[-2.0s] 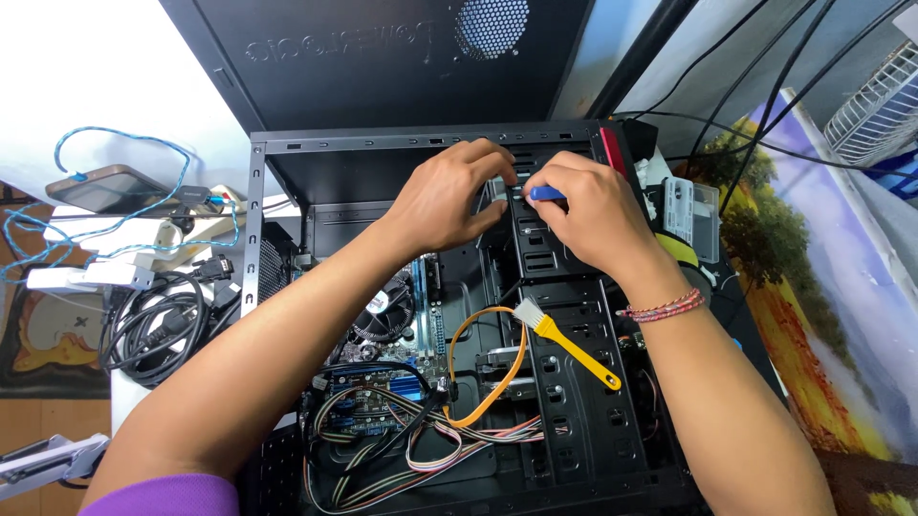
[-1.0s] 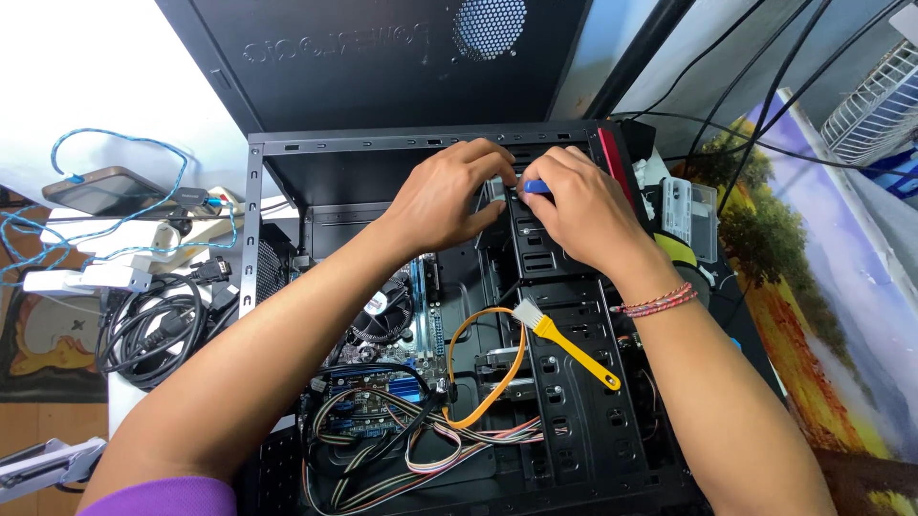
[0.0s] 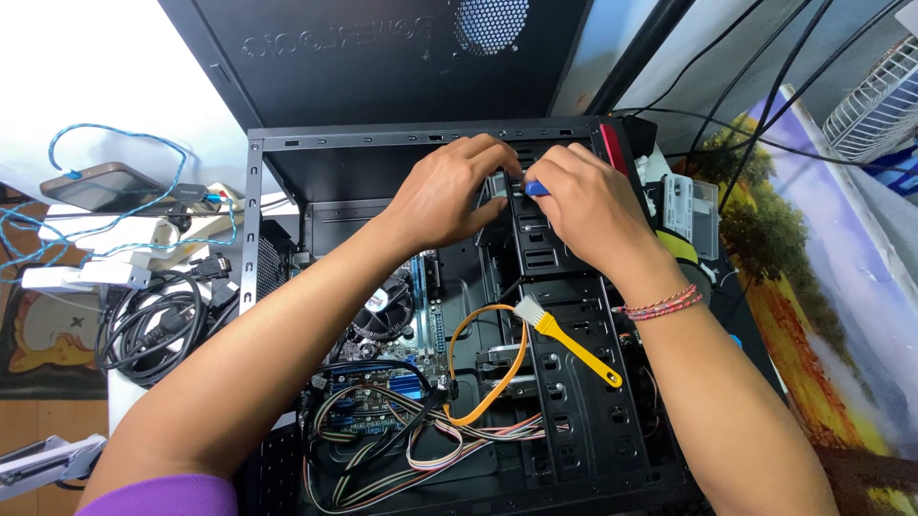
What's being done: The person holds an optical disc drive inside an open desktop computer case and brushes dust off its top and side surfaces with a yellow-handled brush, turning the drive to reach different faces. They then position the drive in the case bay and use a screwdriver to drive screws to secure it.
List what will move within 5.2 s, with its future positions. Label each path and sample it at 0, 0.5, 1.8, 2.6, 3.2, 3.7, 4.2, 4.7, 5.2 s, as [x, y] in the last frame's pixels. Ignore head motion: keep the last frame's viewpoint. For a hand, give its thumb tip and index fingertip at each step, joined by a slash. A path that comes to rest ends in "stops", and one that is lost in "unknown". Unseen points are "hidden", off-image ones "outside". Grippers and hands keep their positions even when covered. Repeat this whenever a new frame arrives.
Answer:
blue screwdriver: [535, 188] [531, 192] [537, 190] [546, 189] [535, 192] [527, 203] [542, 194] [546, 189] [562, 158]
right hand: [531, 194]/[535, 181] [531, 196]/[533, 184] [521, 189]/[537, 186] [536, 195]/[538, 187] [532, 195]/[535, 185] [532, 203]/[534, 196] [535, 199]/[535, 192] [533, 197]/[540, 186] [556, 146]/[561, 144]

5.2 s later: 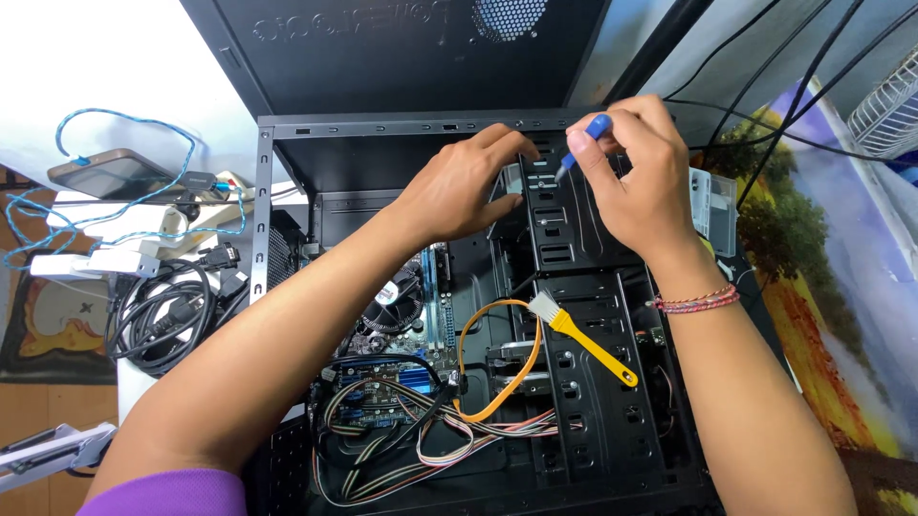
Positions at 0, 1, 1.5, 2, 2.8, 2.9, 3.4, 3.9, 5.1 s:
blue screwdriver: [581, 146] [573, 150] [569, 151] [559, 148] stops
right hand: [576, 134]/[580, 132] [566, 144]/[568, 148] [551, 150]/[561, 125] [553, 141]/[550, 102] [547, 143]/[550, 94] [554, 136]/[557, 88] [564, 133]/[559, 85] [558, 135]/[559, 110] [561, 136]/[554, 94]

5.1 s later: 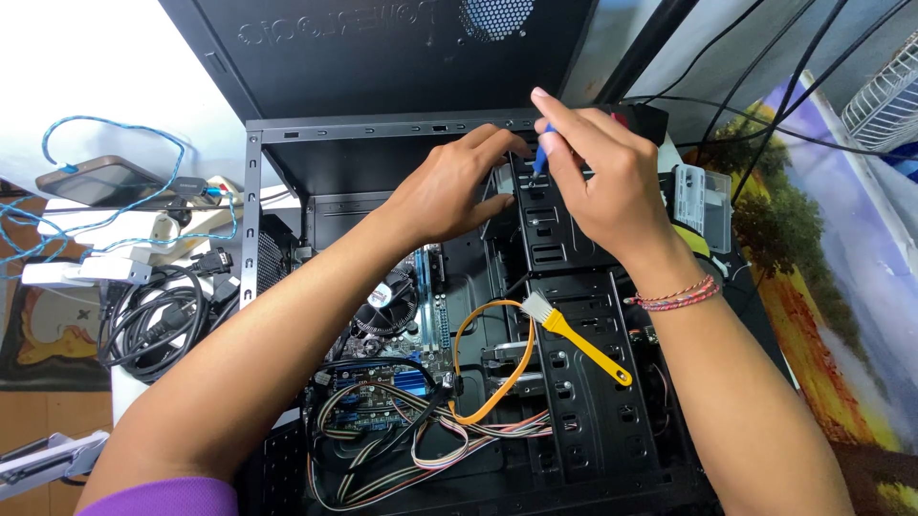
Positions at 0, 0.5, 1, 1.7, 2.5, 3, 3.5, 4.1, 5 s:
blue screwdriver: [542, 152] [542, 153] [550, 155] [550, 154] [552, 159] [553, 153] [554, 155] [554, 154] [563, 142]
left hand: [509, 203]/[522, 153] [508, 205]/[520, 152] [508, 204]/[520, 152] [510, 203]/[522, 153] [509, 205]/[523, 154] [511, 205]/[525, 155] [511, 205]/[525, 155] [508, 204]/[519, 155] [551, 176]/[542, 154]
right hand: [549, 135]/[541, 93] [548, 142]/[534, 102] [543, 143]/[531, 88] [549, 140]/[540, 100] [544, 144]/[540, 120] [549, 140]/[544, 95] [541, 148]/[541, 94] [539, 149]/[546, 111] [556, 133]/[564, 115]

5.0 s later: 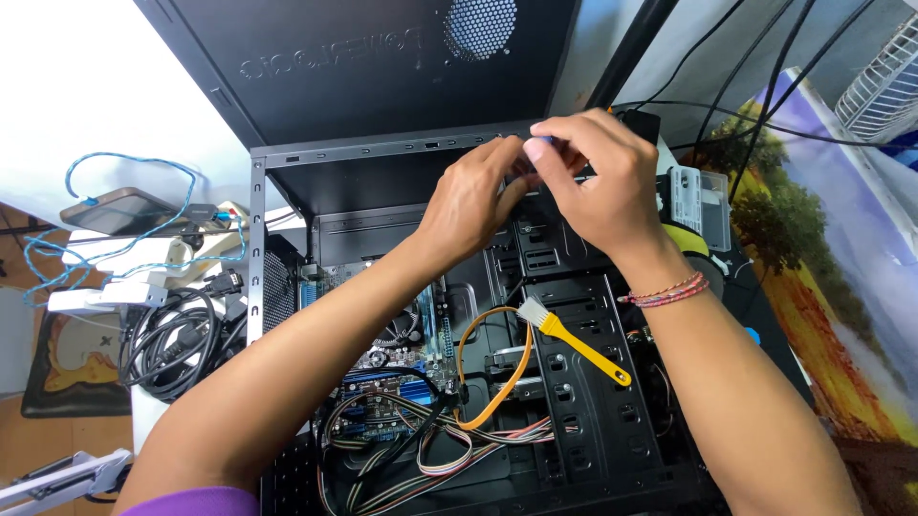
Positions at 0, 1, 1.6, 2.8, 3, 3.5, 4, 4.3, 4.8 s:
blue screwdriver: [541, 151] [544, 152] [526, 160] [529, 160] [532, 160] [532, 160] [582, 131] [592, 135] [575, 167]
left hand: [534, 183]/[524, 163] [544, 187]/[518, 161] [502, 194]/[490, 158] [500, 216]/[485, 179] [500, 215]/[484, 178] [499, 212]/[485, 176] [501, 216]/[486, 174] [502, 218]/[487, 175] [516, 216]/[511, 173]
right hand: [534, 142]/[540, 124] [535, 147]/[542, 126] [527, 162]/[521, 122] [525, 159]/[529, 140] [526, 159]/[532, 139] [527, 158]/[532, 137] [587, 118]/[594, 103] [604, 112]/[611, 102] [587, 137]/[595, 136]

